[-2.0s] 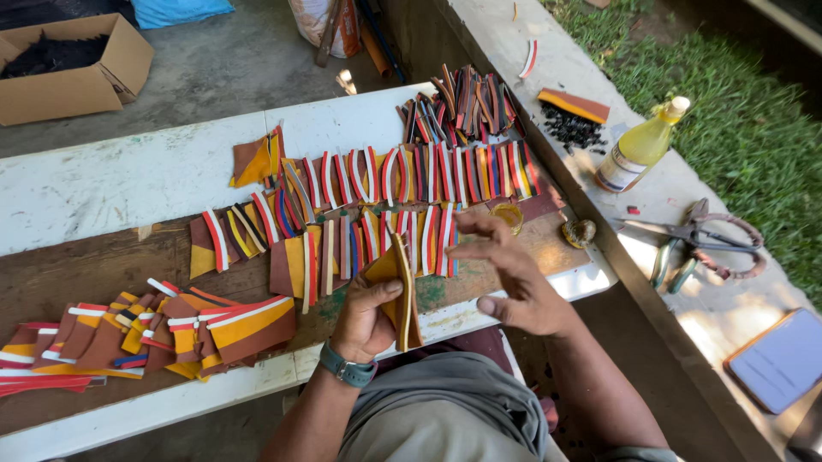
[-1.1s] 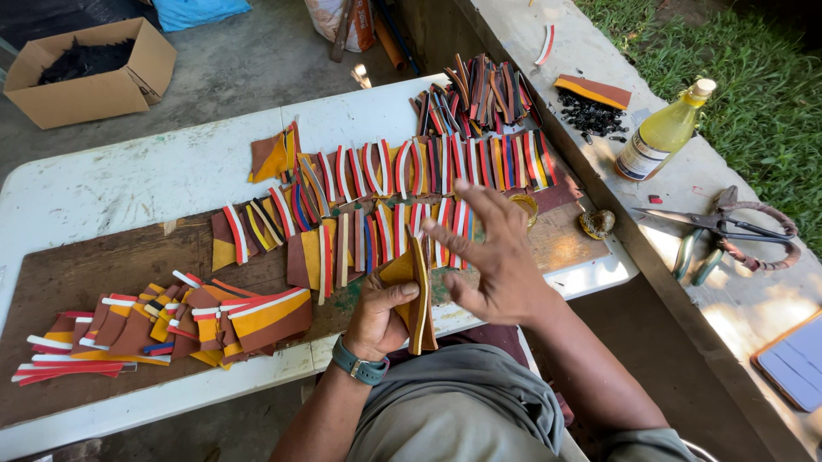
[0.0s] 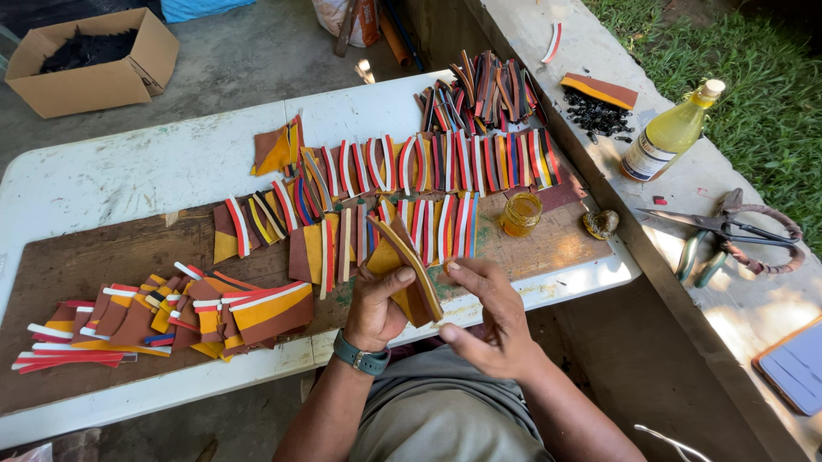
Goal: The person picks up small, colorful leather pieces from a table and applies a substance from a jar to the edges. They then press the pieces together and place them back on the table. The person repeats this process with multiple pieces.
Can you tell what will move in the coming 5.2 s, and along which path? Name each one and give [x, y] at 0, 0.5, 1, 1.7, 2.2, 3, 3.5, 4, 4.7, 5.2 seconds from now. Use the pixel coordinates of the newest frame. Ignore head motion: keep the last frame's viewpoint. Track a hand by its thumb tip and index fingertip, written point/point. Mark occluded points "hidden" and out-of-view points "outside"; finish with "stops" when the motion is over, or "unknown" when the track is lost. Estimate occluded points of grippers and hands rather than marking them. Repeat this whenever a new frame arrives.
yellow and brown leather piece with tan edge strip: [405, 267] [404, 275] [393, 269] [412, 264] [403, 258] [406, 256] [401, 256] [408, 267] [391, 261] [380, 255]
left hand: [410, 270]/[407, 242] [411, 285]/[410, 243] [396, 274]/[393, 246] [417, 271]/[416, 241] [410, 260]/[409, 239] [410, 265]/[411, 241] [408, 259]/[403, 237] [414, 277]/[413, 243] [395, 265]/[396, 242] [388, 262]/[379, 229]
right hand: [442, 328]/[449, 265] [443, 323]/[439, 278] [530, 238]/[523, 205] [524, 295]/[509, 253] [471, 352]/[453, 315] [453, 338]/[438, 283] [451, 350]/[446, 299] [450, 325]/[438, 270] [450, 354]/[440, 311] [502, 262]/[507, 232]

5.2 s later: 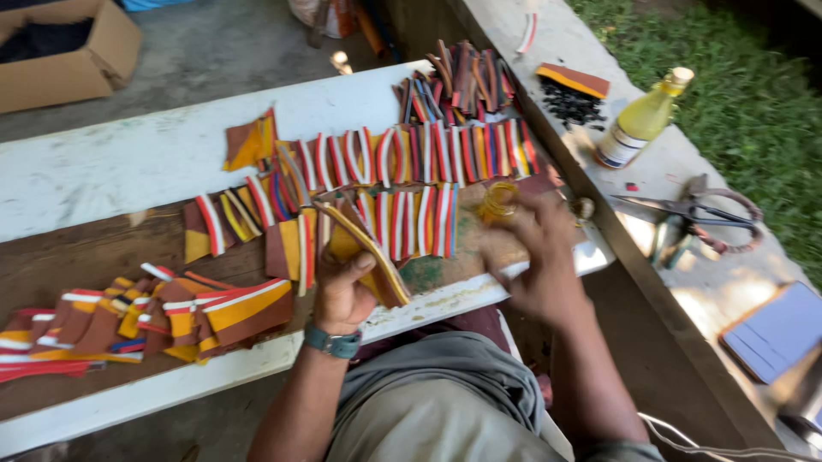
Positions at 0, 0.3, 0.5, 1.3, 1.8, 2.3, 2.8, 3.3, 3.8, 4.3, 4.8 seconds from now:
yellow and brown leather piece with tan edge strip: [363, 250] [379, 238] [387, 239] [376, 246] [369, 268] [381, 294] [200, 251] [169, 234] [175, 232] [193, 233] [193, 233]
left hand: [372, 258]/[362, 225] [383, 252]/[378, 228] [389, 251]/[381, 226] [382, 251]/[375, 225] [383, 269]/[384, 243] [393, 298]/[403, 259] [226, 240]/[229, 225] [187, 221]/[191, 210] [182, 219]/[177, 216] [200, 184]/[183, 182] [291, 171]/[270, 162]
right hand: [486, 255]/[491, 225] [513, 220]/[512, 207] [503, 222]/[509, 201] [454, 360]/[429, 319] [441, 374]/[417, 320] [435, 322]/[413, 270] [535, 264]/[538, 231] [561, 227]/[564, 204] [560, 223]/[559, 201] [561, 224]/[563, 203] [553, 222]/[559, 202]

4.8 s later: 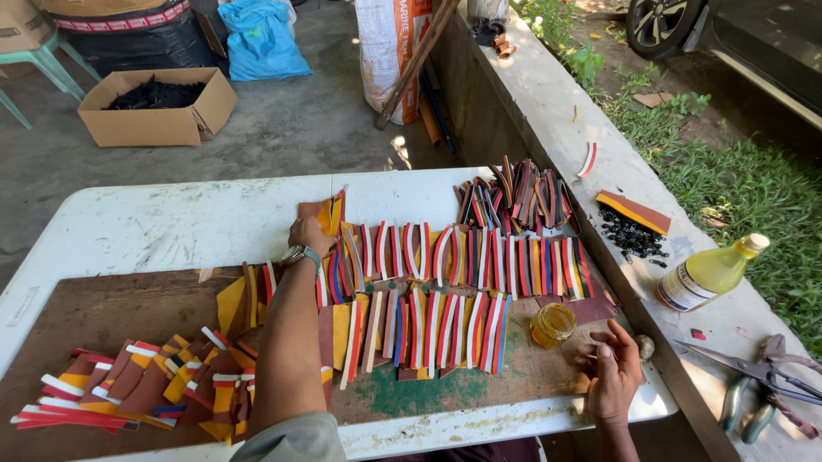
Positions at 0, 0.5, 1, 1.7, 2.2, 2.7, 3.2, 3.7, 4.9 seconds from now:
yellow and brown leather piece with black and orange edge strip: [324, 213] [329, 210] [323, 193] [490, 379] [476, 373] [486, 375] [474, 382] [466, 385] [482, 380]
left hand: [338, 236]/[319, 225] [313, 223]/[312, 221] [304, 201]/[303, 198] [488, 372]/[490, 353] [471, 349]/[470, 337] [477, 351]/[477, 336] [458, 359]/[457, 339] [454, 357]/[451, 330] [470, 351]/[462, 337]
right hand: [605, 345]/[612, 323] [602, 343]/[612, 320] [611, 343]/[631, 323] [491, 370]/[517, 309] [495, 371]/[541, 326] [501, 376]/[535, 329] [561, 350]/[556, 315] [591, 364]/[582, 328] [480, 376]/[515, 330]

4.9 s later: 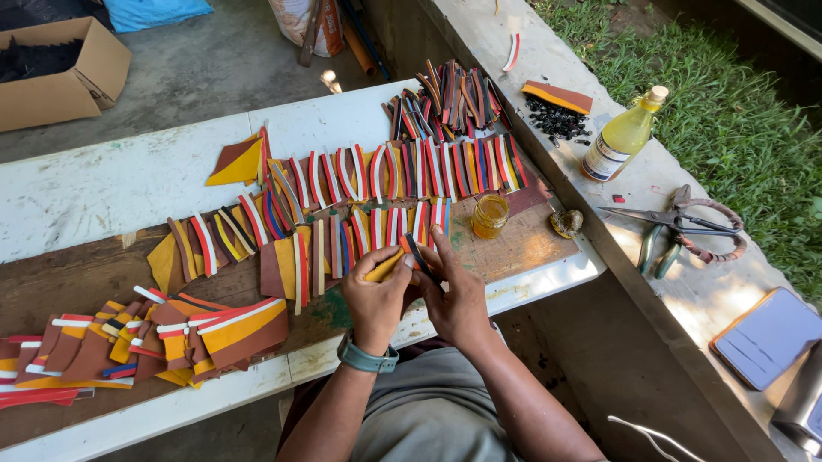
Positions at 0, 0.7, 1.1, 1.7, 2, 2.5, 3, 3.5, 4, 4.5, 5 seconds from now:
yellow and brown leather piece with black and orange edge strip: [402, 263] [407, 307] [401, 315] [400, 315] [395, 303] [396, 284] [390, 285] [394, 294] [388, 284] [384, 269] [375, 256]
left hand: [408, 257]/[399, 247] [405, 279]/[412, 268] [401, 281]/[407, 268] [397, 282]/[401, 267] [392, 274]/[392, 260] [395, 274]/[392, 254] [395, 289]/[396, 257] [398, 300]/[405, 268] [395, 289]/[400, 265] [388, 275]/[390, 253] [384, 265]/[381, 242]
right hand: [418, 275]/[440, 224] [460, 312]/[442, 273] [444, 331]/[426, 291] [437, 342]/[421, 301] [428, 341]/[425, 295] [427, 304]/[449, 244] [430, 332]/[440, 276] [434, 298]/[418, 243] [432, 345]/[419, 296] [504, 227]/[500, 208] [452, 280]/[466, 228]

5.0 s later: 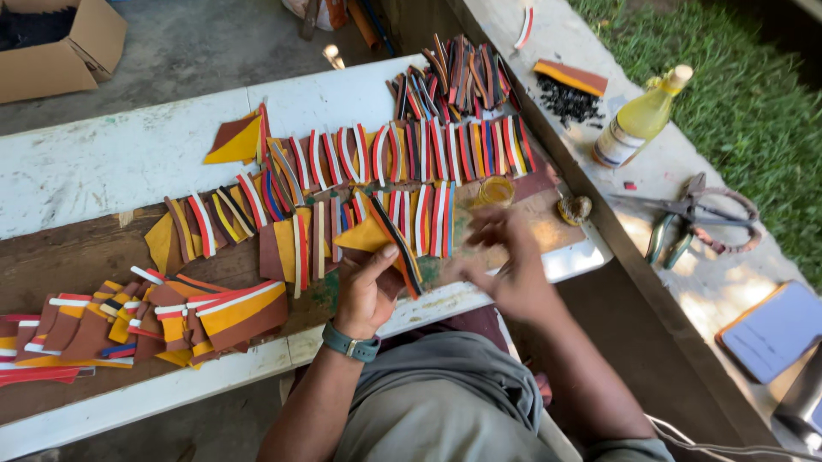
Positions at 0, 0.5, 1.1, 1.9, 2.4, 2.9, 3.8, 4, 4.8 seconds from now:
yellow and brown leather piece with black and orange edge strip: [381, 241] [386, 242] [379, 249] [376, 249] [372, 247] [370, 252] [380, 260] [373, 258] [368, 259]
left hand: [390, 250]/[387, 227] [401, 259]/[398, 239] [390, 266]/[394, 237] [387, 266]/[390, 235] [388, 265]/[385, 245] [386, 264]/[385, 244] [395, 273]/[393, 245] [392, 272]/[391, 249] [384, 275]/[384, 248]
right hand: [460, 267]/[476, 215] [421, 285]/[440, 231] [431, 352]/[419, 296] [421, 351]/[419, 316] [427, 302]/[429, 281] [430, 337]/[430, 291] [423, 318]/[428, 265] [421, 350]/[423, 290] [442, 339]/[427, 313]

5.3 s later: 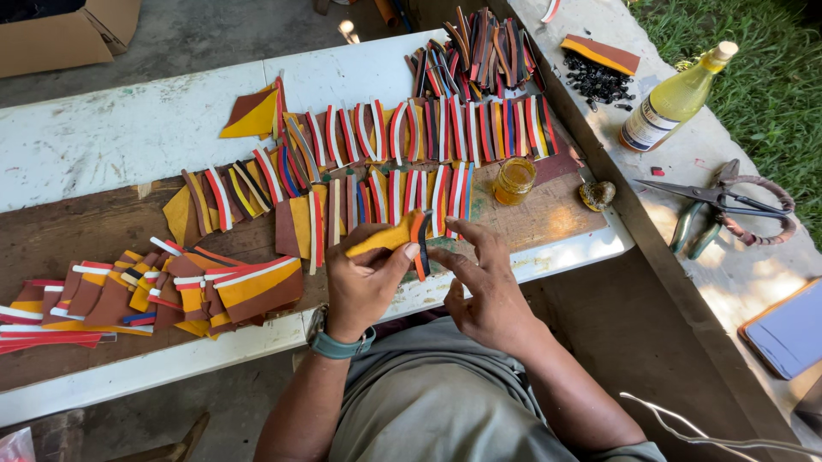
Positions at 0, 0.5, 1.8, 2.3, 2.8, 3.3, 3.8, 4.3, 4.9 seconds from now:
yellow and brown leather piece with black and orange edge strip: [398, 240] [385, 235] [268, 225] [280, 230] stops
yellow and brown leather piece with red edge strip: [256, 113] [256, 113] [256, 113] [256, 113] [256, 113] [264, 105] [267, 115] [206, 65] [435, 242]
left hand: [412, 246]/[405, 231] [396, 252]/[398, 216] [271, 226]/[271, 218] [288, 232]/[262, 221] [248, 161]/[227, 158] [280, 125]/[257, 114] [276, 143]/[269, 136] [194, 86]/[195, 76] [419, 227]/[419, 194]
right hand: [460, 286]/[431, 251] [460, 336]/[415, 320] [506, 249]/[519, 206] [517, 244]/[535, 206] [508, 224]/[521, 191] [495, 234]/[514, 197] [502, 235]/[525, 194] [509, 238]/[531, 197] [458, 240]/[486, 180]

